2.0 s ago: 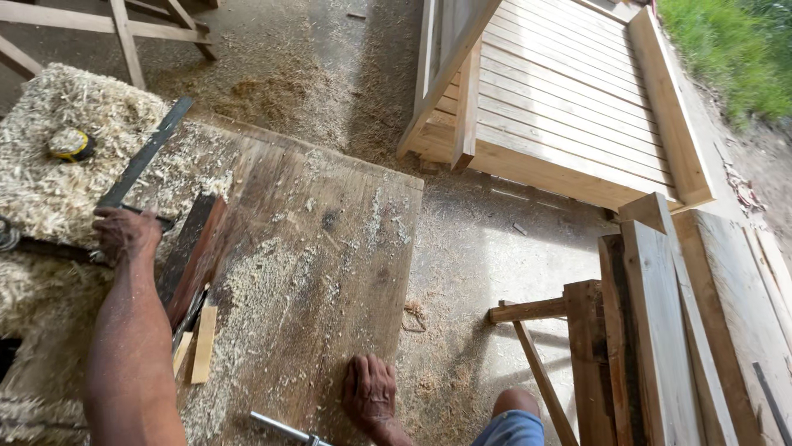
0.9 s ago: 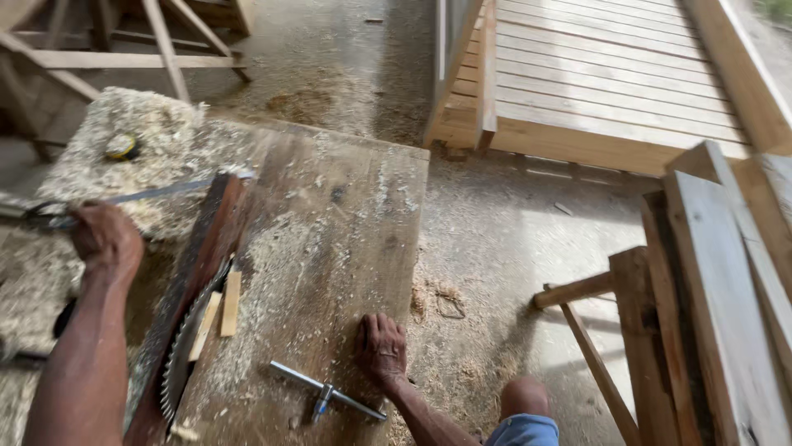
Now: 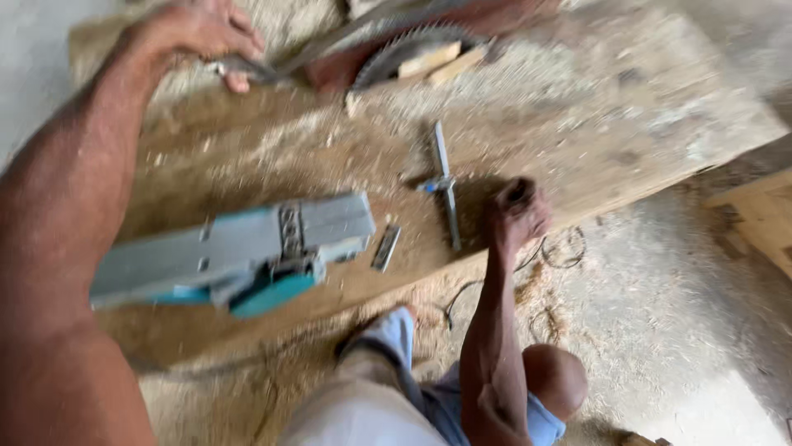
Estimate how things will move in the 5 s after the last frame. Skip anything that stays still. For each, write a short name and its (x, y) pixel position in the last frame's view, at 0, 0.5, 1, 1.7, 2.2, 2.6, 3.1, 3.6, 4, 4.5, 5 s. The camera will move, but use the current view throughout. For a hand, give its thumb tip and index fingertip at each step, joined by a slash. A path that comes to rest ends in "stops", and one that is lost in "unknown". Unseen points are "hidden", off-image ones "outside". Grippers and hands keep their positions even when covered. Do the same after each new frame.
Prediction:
metal try square: (303, 59) (280, 152) (317, 148) (369, 134) stops
left hand: (257, 68)/(262, 54) (233, 191)/(237, 185) (255, 196)/(258, 193) (290, 228)/(295, 224) (320, 208)/(311, 213) (319, 212)/(314, 212) (321, 215)/(318, 214) (318, 214)/(315, 214) (312, 217)/(312, 217) (305, 225)/(312, 215) (306, 224)/(313, 215)
right hand: (514, 181)/(513, 186) (502, 195)/(502, 199) (506, 195)/(503, 198) (430, 172)/(431, 174) (325, 268)/(330, 263) (312, 273)/(316, 269) (300, 278)/(304, 272) stops

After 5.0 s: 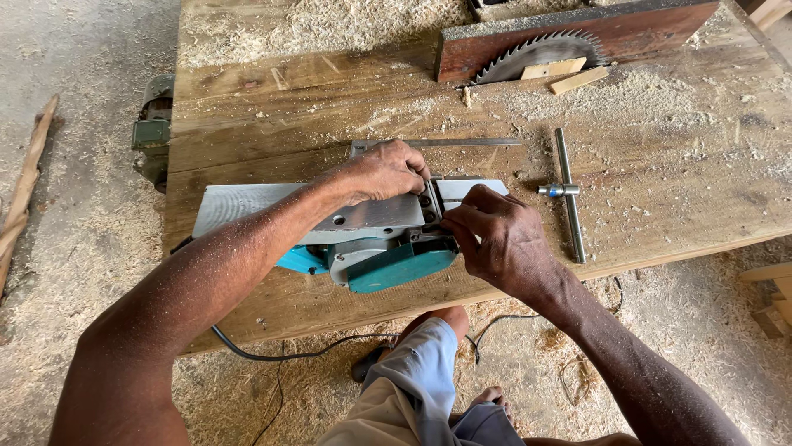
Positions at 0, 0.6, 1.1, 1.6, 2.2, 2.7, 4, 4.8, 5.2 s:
metal try square: (426, 142) (426, 142) (426, 142) (426, 142) (426, 142) (426, 142) (414, 137) (411, 61) (466, 139)
left hand: (420, 191)/(425, 185) (427, 193)/(427, 188) (415, 182)/(424, 174) (418, 174)/(434, 176) (427, 173)/(439, 155) (421, 181)/(420, 179) (372, 152)/(367, 142) (343, 57)/(343, 61) (363, 124)/(359, 137)
right hand: (449, 226)/(448, 222) (451, 200)/(440, 199) (442, 194)/(445, 194) (435, 196)/(436, 194) (440, 198)/(438, 193) (435, 209)/(436, 212) (562, 192)/(561, 195) (564, 156)/(577, 124) (524, 146)/(514, 133)

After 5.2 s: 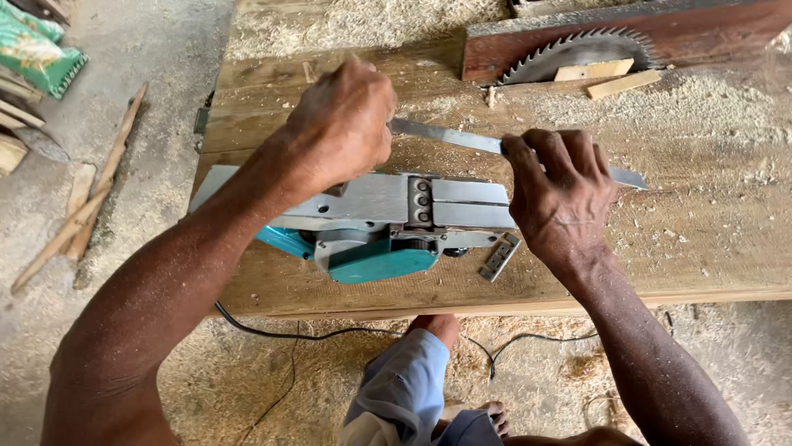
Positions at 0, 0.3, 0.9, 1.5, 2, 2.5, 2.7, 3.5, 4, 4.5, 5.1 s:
metal try square: (458, 138) (433, 147) (479, 178) (510, 233) stops
steel T-handle wrench: (591, 194) (591, 194) (591, 194) (573, 177) (552, 196) (674, 174) (673, 178) (616, 215) (666, 179) (704, 179) (692, 171)
small socket with blue band: hidden hidden hidden hidden (546, 181) hidden hidden hidden hidden hidden (699, 186)
left hand: (368, 119)/(363, 131) (381, 111)/(379, 120) (416, 263)/(412, 239) (492, 406)/(492, 387) (498, 414)/(500, 399) (492, 393)/(494, 379) (489, 376)/(490, 362) (476, 381)/(478, 370) (477, 387)/(481, 378) (484, 403)/(489, 395) (649, 208)/(656, 196)
right hand: (520, 149)/(509, 135) (526, 158)/(522, 160) (544, 200)/(540, 203) (557, 208)/(556, 193) (545, 189)/(547, 181) (680, 175)/(685, 165) (702, 164)/(708, 152) (627, 203)/(646, 205) (693, 176)/(701, 175) (735, 170)/(725, 181) (696, 185)/(689, 181)

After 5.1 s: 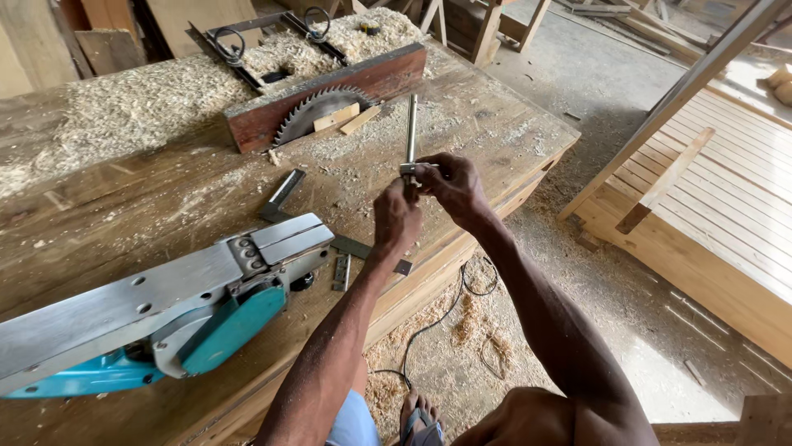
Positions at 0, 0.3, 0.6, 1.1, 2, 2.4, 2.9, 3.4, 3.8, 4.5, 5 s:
steel T-handle wrench: (410, 161) (416, 168) (413, 175) (401, 180) (370, 187) stops
small socket with blue band: (424, 168) (425, 181) (427, 187) (380, 197) (238, 228) (233, 241) (230, 244) (230, 243) (229, 244) (232, 229) (235, 260)
left hand: (411, 194)/(411, 185) (408, 199)/(408, 201) (407, 194)/(413, 191) (415, 186)/(402, 177) (263, 326)/(240, 307) (258, 324)/(243, 302) stops
right hand: (421, 168)/(418, 168) (417, 178)/(420, 182) (411, 184)/(415, 186) (396, 160)/(393, 158) (235, 237)/(229, 228) (233, 241)/(223, 235) (234, 243)/(221, 240) (233, 240)/(223, 235) (228, 240)/(223, 234) (224, 232)/(223, 230) (241, 256)/(225, 252)

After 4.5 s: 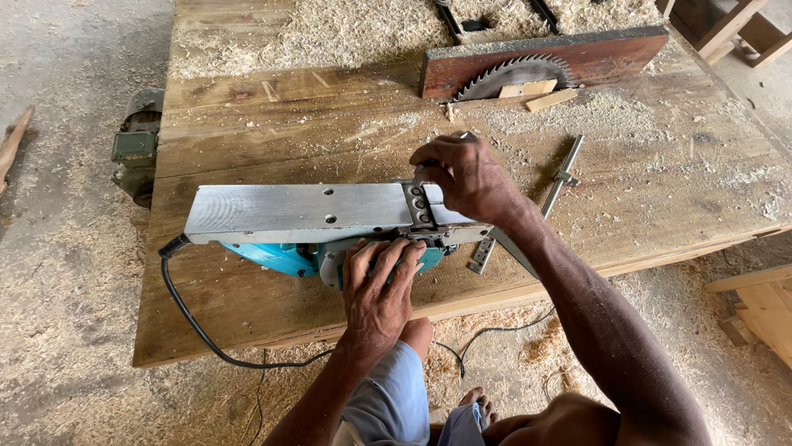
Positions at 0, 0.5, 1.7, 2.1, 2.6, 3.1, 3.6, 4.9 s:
metal try square: (502, 239) (502, 239) (502, 239) (502, 239) (502, 239) (502, 239) (502, 239) (463, 175)
small socket with blue band: (424, 167) (422, 198) (420, 200) (426, 202) (426, 211) (424, 212) (423, 212) (549, 167)
left hand: (419, 266)/(421, 243) (420, 267)/(421, 243) (420, 269)/(421, 245) (419, 268)/(420, 244) (420, 269)/(421, 245) (417, 269)/(419, 244) (419, 269)/(419, 245) (508, 413)/(527, 396)
right hand: (418, 168)/(415, 165) (428, 196)/(417, 187) (412, 196)/(434, 187) (426, 205)/(425, 196) (431, 212)/(418, 205) (429, 211)/(419, 201) (424, 207)/(418, 202) (494, 205)/(506, 203)

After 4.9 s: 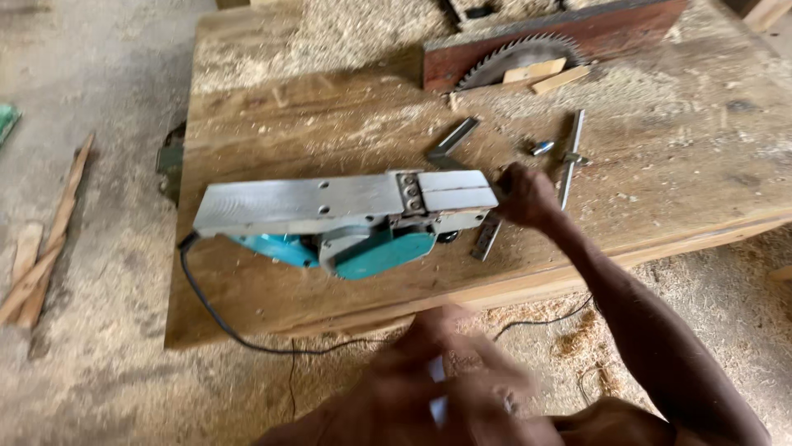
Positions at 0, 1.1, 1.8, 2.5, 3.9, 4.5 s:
metal try square: (460, 167) (378, 175) (365, 167) (381, 163) stops
left hand: (458, 386)/(472, 368) (341, 166)/(334, 158) (338, 164)/(334, 152) (342, 173)/(337, 165) stops
right hand: (493, 195)/(505, 192) (430, 172)/(426, 169) (428, 179)/(424, 161) (410, 260)/(418, 230) (413, 248)/(410, 225) (413, 250)/(409, 224)

